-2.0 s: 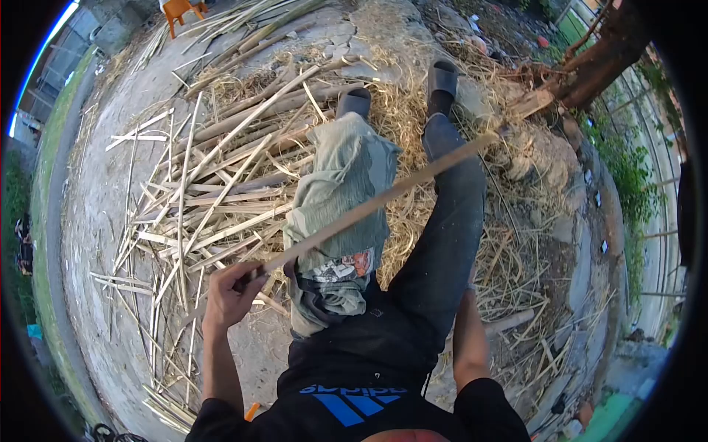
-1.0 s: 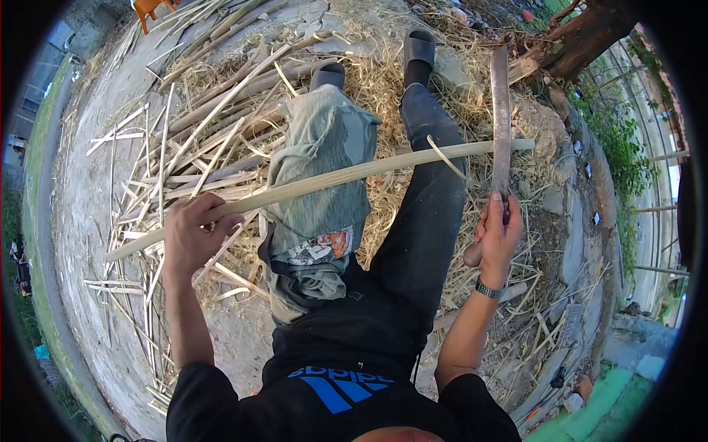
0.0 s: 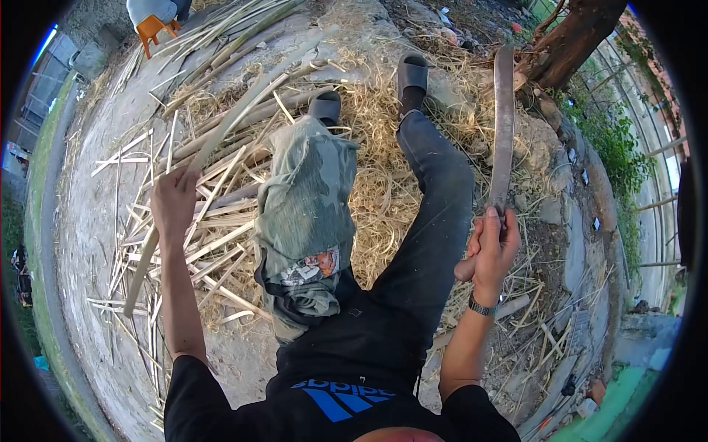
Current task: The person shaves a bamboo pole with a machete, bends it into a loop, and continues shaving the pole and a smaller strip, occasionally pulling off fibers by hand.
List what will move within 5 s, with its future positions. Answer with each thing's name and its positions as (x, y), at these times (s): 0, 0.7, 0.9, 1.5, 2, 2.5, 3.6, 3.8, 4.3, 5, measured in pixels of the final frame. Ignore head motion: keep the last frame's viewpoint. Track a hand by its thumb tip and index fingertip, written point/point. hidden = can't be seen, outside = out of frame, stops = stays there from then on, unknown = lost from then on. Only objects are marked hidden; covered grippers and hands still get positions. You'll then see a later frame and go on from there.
long flat bamboo strip: (216, 137) (319, 228) (340, 220) (349, 188) (337, 188) (341, 178) (348, 172) (348, 167) (356, 165) (366, 162)
machete with wooden handle: (502, 160) (454, 157) (489, 158) (375, 132) (327, 145) (332, 137) (337, 145) (358, 137) (364, 147) (379, 137)
left hand: (195, 167)/(186, 166) (227, 240)/(211, 232) (216, 253)/(200, 257) (207, 230)/(189, 242) (222, 240)/(203, 256) (239, 229)/(213, 251) (236, 228)/(223, 245) (249, 229)/(238, 246) (268, 220)/(253, 237) (278, 215)/(260, 233)
right hand: (495, 207)/(487, 215) (457, 210)/(454, 217) (483, 202)/(478, 212) (399, 198)/(409, 205) (360, 211)/(371, 216) (360, 202)/(371, 211) (347, 200)/(358, 208) (361, 185)/(367, 196) (369, 197)/(375, 203) (388, 192)/(385, 202)

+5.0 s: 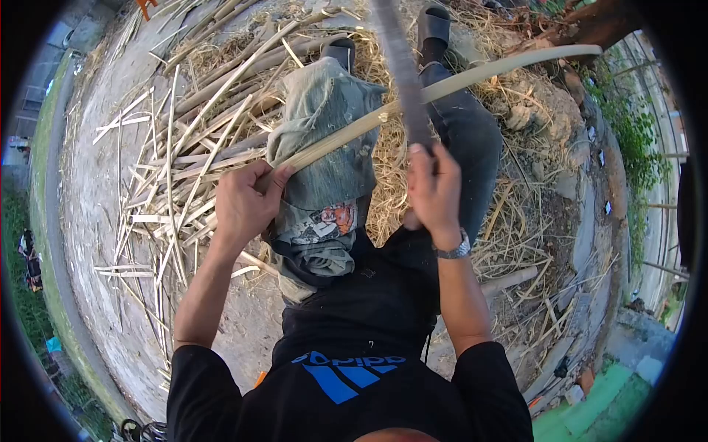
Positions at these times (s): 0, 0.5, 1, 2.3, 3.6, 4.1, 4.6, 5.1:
long flat bamboo strip: (392, 108) (391, 122) (393, 136) (341, 61) (311, 127) (322, 116) (311, 147) (310, 151)
machete with wooden handle: (407, 83) (347, 95) (456, 75) (485, 68) (418, 56) (300, 166) (301, 134) (368, 45)
long peeled bamboo shaving: hidden hidden hidden hidden hidden hidden (362, 73) (369, 27)
left hand: (290, 165)/(269, 185) (306, 158)/(286, 177) (290, 173)/(284, 184) (310, 140)/(317, 135) (253, 181)/(259, 176) (289, 170)/(296, 188) (295, 163)/(301, 195) (302, 165)/(303, 197)
right hand: (414, 144)/(410, 154) (371, 167)/(373, 174) (447, 139)/(440, 151) (409, 156)/(419, 148) (450, 131)/(465, 127) (359, 195)/(375, 166) (361, 175)/(399, 167) (382, 74)/(423, 86)

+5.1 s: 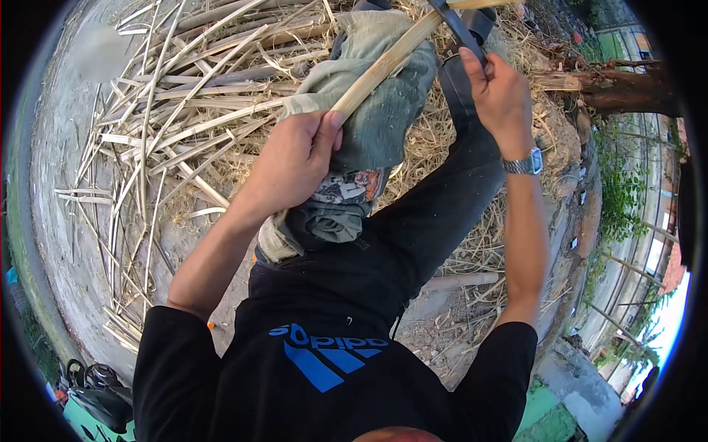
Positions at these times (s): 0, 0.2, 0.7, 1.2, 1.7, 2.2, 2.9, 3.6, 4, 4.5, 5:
long flat bamboo strip: (354, 97) (359, 99) (366, 89) (368, 81) (365, 83) (339, 102) (313, 129) (289, 122) (272, 120) (360, 88) (371, 88)
machete with wooden handle: (449, 15) (360, 39) outside (398, 20) (482, 3) outside (557, 13) outside (594, 23) (564, 1) (322, 71)
long peeled bamboo shaving: (478, 3) (482, 26) (538, 17) outside (534, 26) outside outside (439, 11) hidden hidden hidden
left hand: (343, 109)/(326, 147) (342, 113)/(331, 149) (332, 116)/(321, 157) (332, 108)/(318, 147) (330, 111)/(318, 152) (308, 136)/(297, 176) (268, 173)/(259, 207) (258, 153)/(255, 154) (229, 154)/(228, 153) (315, 126)/(309, 108) (324, 121)/(296, 147)
right hand: (455, 50)/(482, 77) (406, 89)/(445, 102) (492, 44)/(503, 71) (445, 77)/(472, 89) (479, 37)/(481, 67) (470, 45)/(470, 76) (560, 50)/(553, 79) (505, 19)/(516, 46) (546, 39)/(548, 57) (525, 45)/(535, 68) (394, 151)/(429, 158)

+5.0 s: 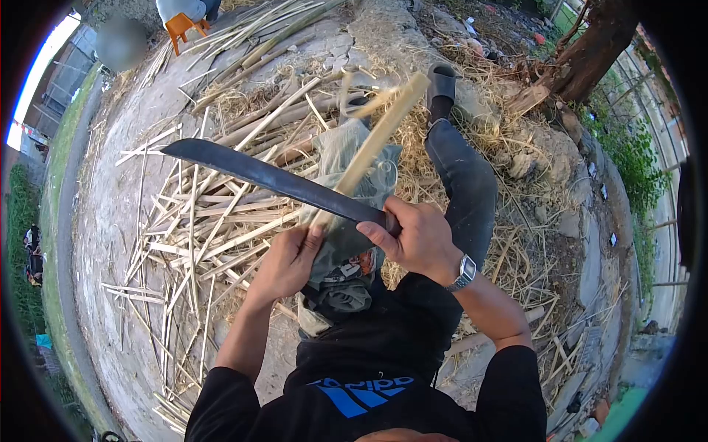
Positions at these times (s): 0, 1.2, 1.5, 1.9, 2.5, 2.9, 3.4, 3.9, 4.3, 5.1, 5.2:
long flat bamboo strip: (343, 190) (337, 219) (332, 221) (332, 224) (337, 223) (327, 220) (337, 220) (331, 221) (337, 222) (333, 224) (319, 212)
machete with wooden handle: (304, 190) (358, 129) (376, 124) (377, 107) (367, 108) (446, 83) (423, 75) (491, 53) (417, 88) (495, 84) (525, 75)
frayed bamboo fiber shaving: hidden hidden hidden hidden (392, 117) (393, 101) (414, 118) (445, 138) hidden hidden hidden
left hand: (316, 221)/(306, 242) (332, 227)/(337, 246) (329, 230)/(334, 249) (329, 227)/(330, 250) (334, 231)/(328, 252) (321, 231)/(317, 250) (330, 233)/(323, 254) (323, 235)/(318, 255) (330, 236)/(325, 254) (326, 236)/(319, 255) (311, 230)/(307, 244)
right hand: (359, 229)/(396, 226) (377, 174)/(406, 181) (396, 155)/(417, 170) (395, 145)/(420, 160) (384, 146)/(413, 160) (462, 104)/(476, 127) (401, 125)/(420, 122) (462, 93)/(473, 94) (396, 145)/(408, 133) (462, 104)/(472, 107) (480, 121)/(489, 126)

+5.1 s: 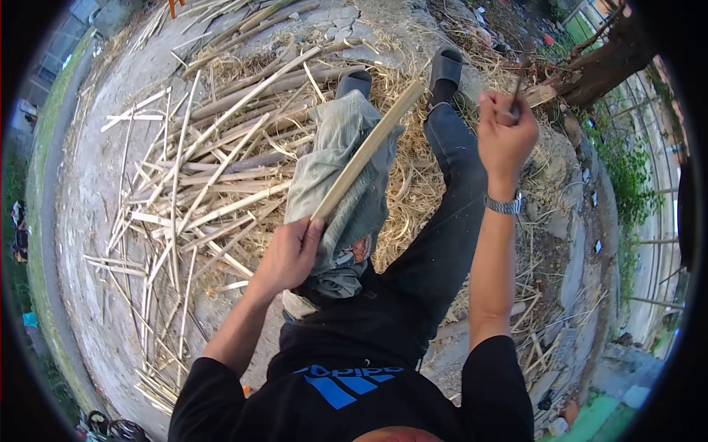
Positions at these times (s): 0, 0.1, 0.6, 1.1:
long flat bamboo strip: (329, 204) (315, 190) (313, 192) (311, 194)
machete with wooden handle: (520, 80) (552, 78) (523, 112) (530, 157)
left hand: (321, 217)/(311, 237) (306, 210)/(300, 224) (33, 211)/(37, 191) (257, 199)/(279, 190)
right hand: (482, 94)/(492, 98) (497, 114)/(505, 121) (469, 178)/(473, 184) (469, 188)/(470, 195)

